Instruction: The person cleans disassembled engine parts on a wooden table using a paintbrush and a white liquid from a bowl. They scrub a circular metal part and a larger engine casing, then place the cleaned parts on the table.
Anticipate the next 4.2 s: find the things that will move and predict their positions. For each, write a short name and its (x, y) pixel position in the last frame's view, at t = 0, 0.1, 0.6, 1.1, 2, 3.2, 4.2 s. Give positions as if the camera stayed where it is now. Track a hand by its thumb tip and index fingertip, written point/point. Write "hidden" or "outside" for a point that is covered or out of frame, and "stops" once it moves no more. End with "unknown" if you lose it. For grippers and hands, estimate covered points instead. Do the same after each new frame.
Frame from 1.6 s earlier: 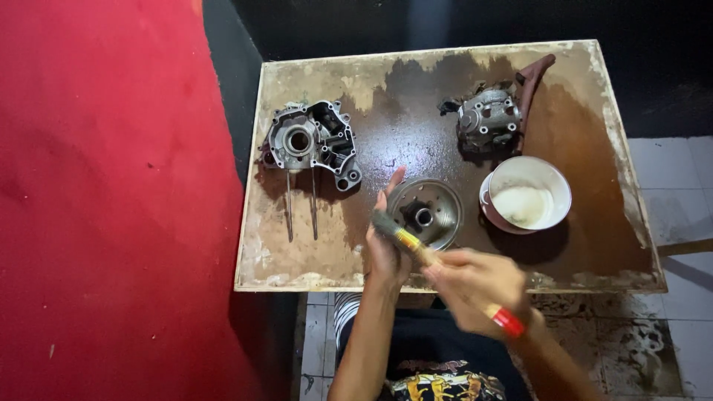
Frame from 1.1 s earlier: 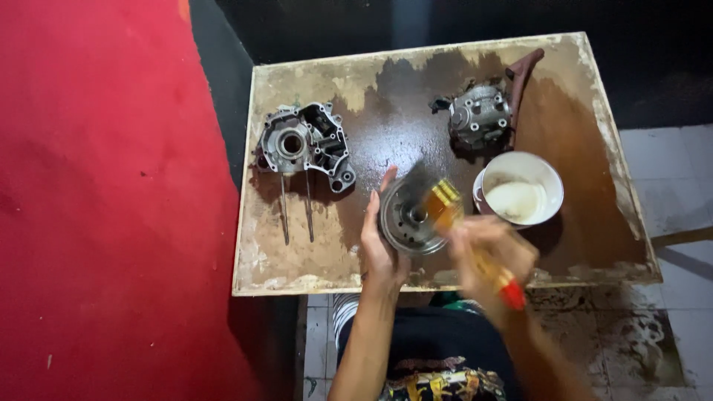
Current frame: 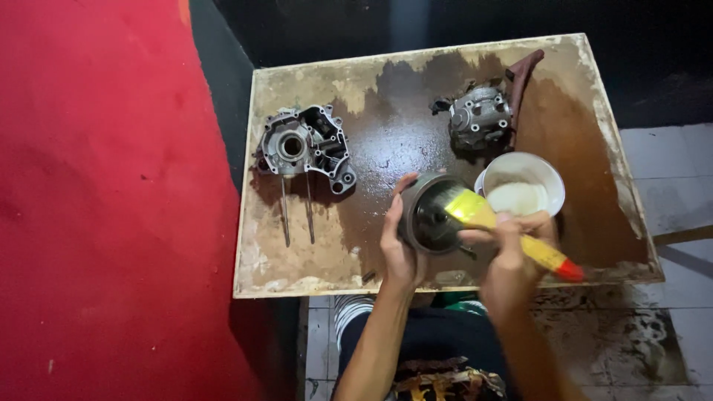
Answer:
yellow paintbrush with red tip: (504, 231) (470, 254) (479, 220) (464, 244) (472, 258) (483, 237) (558, 187)
round metal flywheel rotor: (437, 214) (439, 211) (430, 205) (414, 210) (409, 206) (402, 196) (405, 201)
left hand: (395, 198)/(415, 173) (397, 194)/(419, 172) (388, 190)/(407, 166) (366, 194)/(393, 170) (363, 189)/(385, 166) (361, 185)/(411, 162) (375, 186)/(411, 171)
right hand: (496, 222)/(499, 225) (481, 234)/(485, 242) (475, 213)/(479, 226) (440, 234)/(440, 248) (464, 233)/(465, 248) (482, 224)/(484, 226) (566, 178)/(564, 185)

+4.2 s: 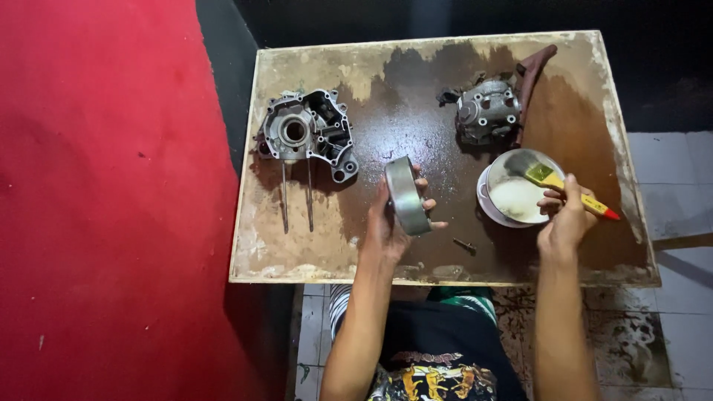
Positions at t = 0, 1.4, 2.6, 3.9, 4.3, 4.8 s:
yellow paintbrush with red tip: (563, 187) (460, 231) (464, 232) (464, 256) (485, 226) (474, 242)
right hand: (571, 179)/(568, 186) (448, 221)/(445, 230) (448, 221)/(446, 236) (453, 239)/(452, 251) (478, 206)/(471, 227) (474, 212)/(456, 225)

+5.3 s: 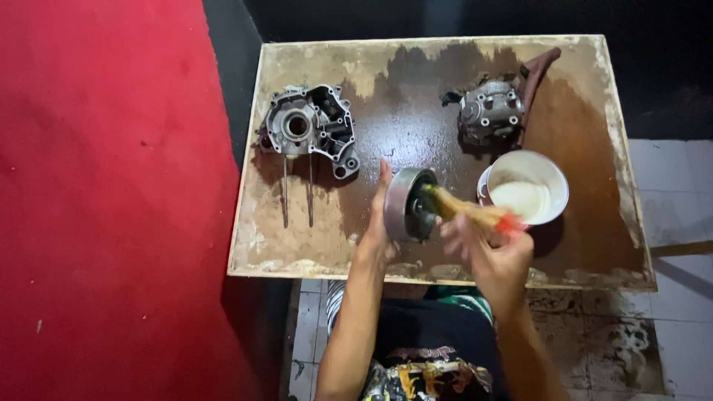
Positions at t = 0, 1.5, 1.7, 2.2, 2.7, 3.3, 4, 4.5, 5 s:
yellow paintbrush with red tip: (468, 209) (499, 237) (458, 230) (471, 222) (492, 233) (495, 267) (498, 273) (498, 280) (506, 292)
round metal flywheel rotor: (411, 205) (404, 199) (402, 189) (396, 191) (393, 184) (392, 144) (373, 119) (366, 120) (367, 127)
left hand: (375, 169)/(429, 178) (384, 180)/(398, 178) (399, 179)/(401, 169) (397, 178)/(406, 172) (416, 190)/(401, 187) (401, 162)/(401, 148) (397, 143)/(382, 128) (387, 144)/(375, 132) (492, 139)/(507, 99)
right hand: (469, 211)/(465, 204) (504, 226)/(490, 228) (452, 223)/(449, 224) (472, 212)/(458, 218) (492, 224)/(479, 228) (505, 256)/(493, 263) (510, 265)/(498, 272) (511, 272)/(498, 278) (516, 282)/(504, 289)

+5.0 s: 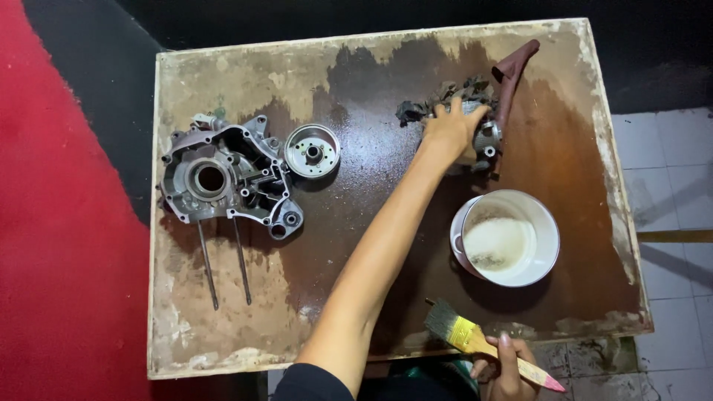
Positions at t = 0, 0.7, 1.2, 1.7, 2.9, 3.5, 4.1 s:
yellow paintbrush with red tip: (491, 350) (505, 350) (508, 346) (541, 328) (478, 230) (395, 236) (410, 225)
grey metal cylinder head: (462, 137) (446, 157) (417, 173) (372, 228) stops
left hand: (470, 155)/(487, 103) (448, 172)/(464, 126) (423, 195)/(431, 142) (365, 239)/(388, 192) (393, 242)/(340, 195) stops
right hand: (503, 338)/(489, 344) (520, 337)/(503, 343) (527, 335)/(511, 339) (559, 319)/(545, 324) (490, 235)/(486, 227) (389, 244)/(386, 236) (409, 219)/(406, 216)

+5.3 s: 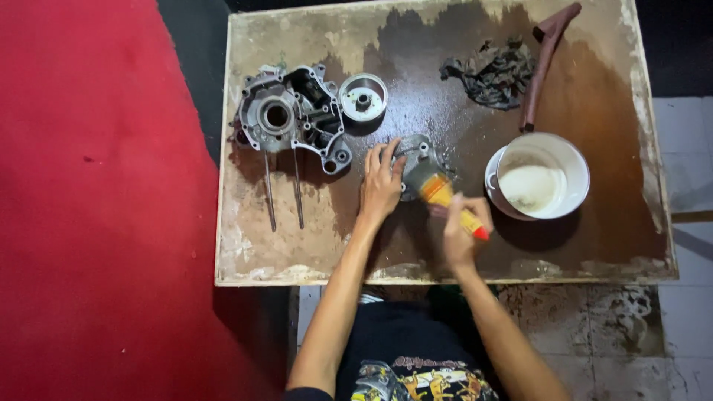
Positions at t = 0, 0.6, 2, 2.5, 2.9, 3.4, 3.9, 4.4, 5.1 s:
yellow paintbrush with red tip: (447, 200) (446, 196) (437, 199) (465, 186) (439, 189) (447, 139) (471, 168) (414, 204) (439, 179)
left hand: (400, 160)/(397, 142) (395, 158)/(392, 140) (381, 157)/(379, 140) (374, 156)/(377, 141) stops
right hand: (457, 196)/(455, 203) (454, 189)/(452, 194) (438, 197)/(438, 201) (466, 180)/(463, 188) (437, 183)/(436, 192) (446, 136)/(443, 144) (471, 163)/(466, 167) (416, 200)/(413, 204) (440, 172)/(437, 179)

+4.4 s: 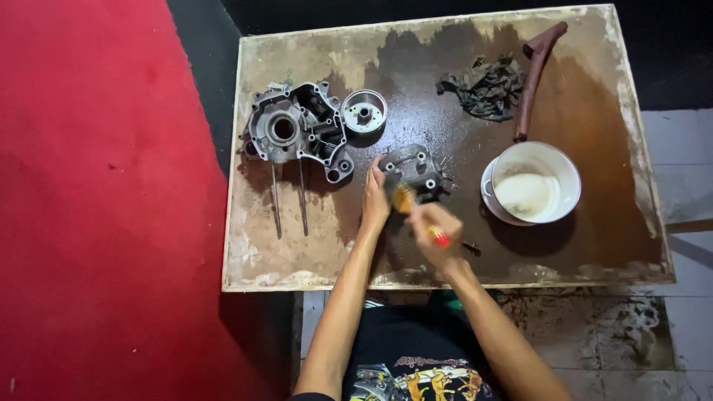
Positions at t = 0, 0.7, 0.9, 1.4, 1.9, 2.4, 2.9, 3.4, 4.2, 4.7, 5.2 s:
yellow paintbrush with red tip: (416, 212) (438, 188) (420, 201) (426, 180) (439, 156) (423, 169) (454, 153) (445, 169) (440, 188) (427, 216) (419, 225)
right hand: (417, 208)/(415, 213) (439, 181)/(436, 189) (417, 197)/(418, 206) (425, 176)/(427, 184) (437, 147)/(441, 159) (419, 163)/(427, 173) (451, 145)/(451, 153) (447, 162)/(446, 171) (442, 183)/(437, 189) (426, 210)/(425, 215) (418, 219)/(416, 223)

